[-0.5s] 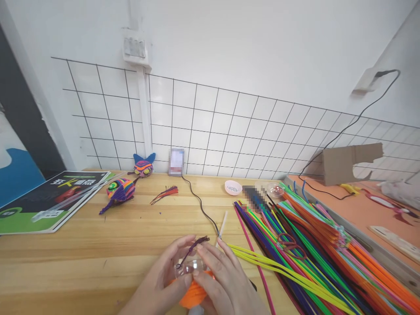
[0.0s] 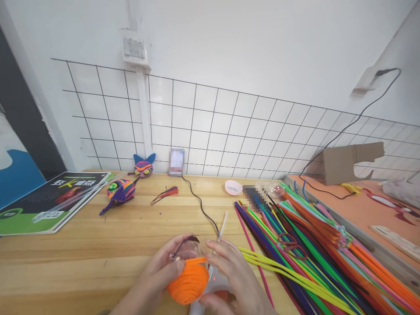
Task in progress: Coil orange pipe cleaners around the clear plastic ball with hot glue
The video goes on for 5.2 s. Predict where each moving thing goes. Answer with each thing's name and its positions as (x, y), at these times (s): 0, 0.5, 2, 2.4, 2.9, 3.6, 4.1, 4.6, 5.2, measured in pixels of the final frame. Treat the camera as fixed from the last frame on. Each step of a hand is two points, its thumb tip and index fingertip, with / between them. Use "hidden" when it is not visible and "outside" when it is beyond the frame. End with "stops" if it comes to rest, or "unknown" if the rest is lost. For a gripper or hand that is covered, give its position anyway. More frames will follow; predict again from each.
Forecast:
clear plastic ball with orange coil: (188, 273) (174, 248) (162, 249) (163, 257) (166, 263) stops
white hot glue gun: (211, 281) (209, 283) (221, 266) stops
left hand: (184, 258)/(192, 237) (166, 233)/(178, 224) (156, 232)/(169, 225) (159, 239)/(171, 230) (163, 244)/(175, 232) stops
right hand: (208, 297)/(207, 259) (217, 266)/(217, 269) (219, 283)/(213, 264) (219, 282)/(213, 267) stops

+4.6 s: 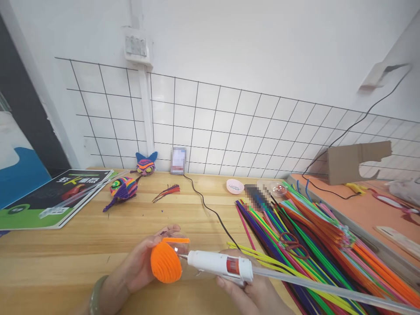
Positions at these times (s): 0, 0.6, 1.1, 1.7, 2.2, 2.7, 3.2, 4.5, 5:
clear plastic ball with orange coil: (167, 259) (167, 259) (166, 255) (169, 249) (183, 270) (184, 271) (187, 270) (187, 263) (193, 264)
white hot glue gun: (220, 266) (221, 265) (224, 262) (207, 275) (207, 280) stops
left hand: (165, 239)/(175, 230) (163, 239)/(176, 230) (161, 235)/(173, 228) (163, 232)/(171, 226) (180, 253)/(187, 238) (180, 253)/(186, 237) (179, 249)/(186, 241) (172, 243)/(184, 231) (175, 252)/(189, 229)
right hand: (219, 280)/(214, 265) (219, 280)/(214, 265) (220, 275)/(215, 264) (212, 271)/(223, 287) (225, 271)/(219, 258) (220, 269)/(213, 272) (217, 273)/(209, 277) (206, 285)/(205, 259) (208, 284)/(211, 258)

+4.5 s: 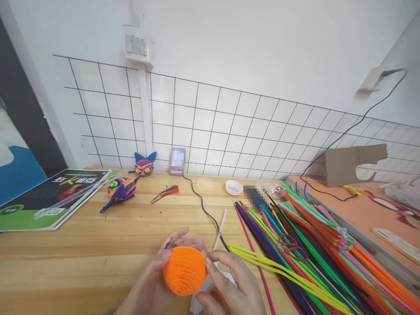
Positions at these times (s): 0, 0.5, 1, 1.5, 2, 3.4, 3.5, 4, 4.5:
clear plastic ball with orange coil: (186, 266) (192, 268) (187, 271) (185, 273) (184, 270) (167, 240) (169, 243) (176, 251) (177, 253)
white hot glue gun: (209, 283) (209, 283) (209, 283) (209, 283) (209, 283) (225, 251) (226, 252) (225, 258) (224, 259)
left hand: (171, 245)/(183, 233) (174, 255)/(189, 231) (183, 249)/(191, 234) (186, 266)/(188, 237) (186, 260)/(188, 235) (161, 227)/(170, 217) (165, 232)/(174, 219) (172, 243)/(181, 224) (175, 247)/(182, 225)
right hand: (205, 289)/(205, 262) (208, 287)/(210, 261) (206, 286)/(202, 267) (203, 285)/(192, 272) (205, 287)/(198, 265) (216, 260)/(215, 254) (219, 257)/(215, 250) (217, 267)/(218, 259) (218, 267)/(216, 265)

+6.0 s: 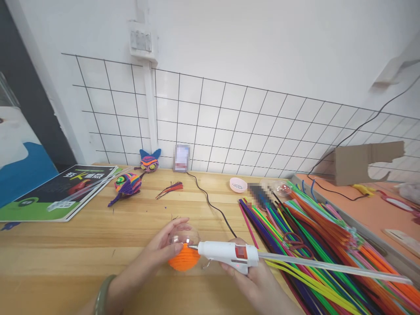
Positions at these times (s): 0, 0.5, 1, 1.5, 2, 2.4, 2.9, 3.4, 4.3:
clear plastic ball with orange coil: (183, 248) (183, 248) (183, 248) (183, 248) (183, 248) (183, 248) (182, 247) (179, 241) (191, 257)
white hot glue gun: (228, 254) (228, 254) (227, 255) (228, 254) (228, 252) (228, 252) (229, 248) (210, 272) (245, 279)
left hand: (181, 240)/(188, 220) (182, 240)/(188, 221) (181, 240)/(188, 221) (180, 240)/(187, 221) (181, 244)/(187, 220) (180, 245)/(188, 219) (180, 243)/(187, 219) (178, 237)/(182, 215) (185, 258)/(193, 226)
right hand: (222, 260)/(220, 258) (222, 260)/(220, 260) (222, 260)/(220, 259) (222, 260)/(221, 259) (221, 260)/(221, 254) (221, 259)/(222, 252) (224, 258)/(220, 256) (214, 262)/(223, 277) (205, 283)/(210, 249)

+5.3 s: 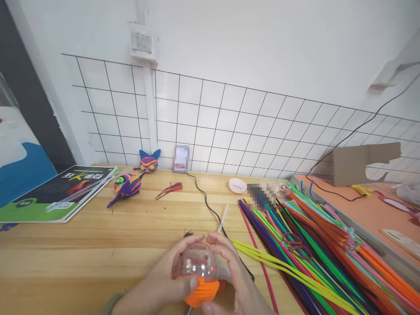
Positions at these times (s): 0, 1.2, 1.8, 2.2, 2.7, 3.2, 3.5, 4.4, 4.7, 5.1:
clear plastic ball with orange coil: (198, 276) (198, 266) (199, 263) (199, 261) (199, 263) (197, 261) (197, 259) (195, 254) (185, 241) (182, 237)
left hand: (197, 280)/(203, 238) (204, 281)/(187, 237) (203, 274)/(190, 234) (201, 270)/(190, 233) (201, 272)/(191, 236) (200, 271)/(188, 231) (200, 268)/(190, 230) (195, 264)/(190, 228) (182, 239)/(180, 218) (181, 231)/(179, 218)
right hand: (201, 310)/(205, 252) (210, 290)/(201, 234) (211, 282)/(201, 236) (211, 281)/(203, 236) (209, 281)/(204, 238) (209, 286)/(202, 236) (197, 290)/(202, 236) unknown

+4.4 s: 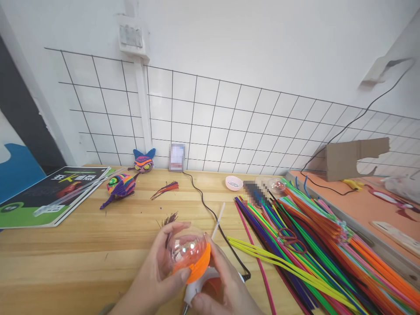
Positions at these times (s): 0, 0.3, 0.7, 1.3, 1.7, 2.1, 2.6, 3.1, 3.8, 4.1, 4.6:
clear plastic ball with orange coil: (190, 255) (180, 241) (178, 237) (179, 240) (179, 240) (180, 241) (180, 241) (180, 242) (185, 248) (187, 250) (187, 252)
orange pipe cleaner: hidden hidden hidden hidden hidden hidden hidden (259, 207) (242, 242) (239, 235) (243, 249)
left hand: (190, 264)/(185, 228) (177, 239)/(175, 218) (176, 231)/(174, 217) (178, 234)/(175, 218) (178, 234)/(175, 218) (178, 236)/(176, 219) (179, 236)/(176, 219) (179, 237)/(176, 220) (186, 252)/(182, 225) (189, 258)/(187, 228) (192, 262)/(188, 229)

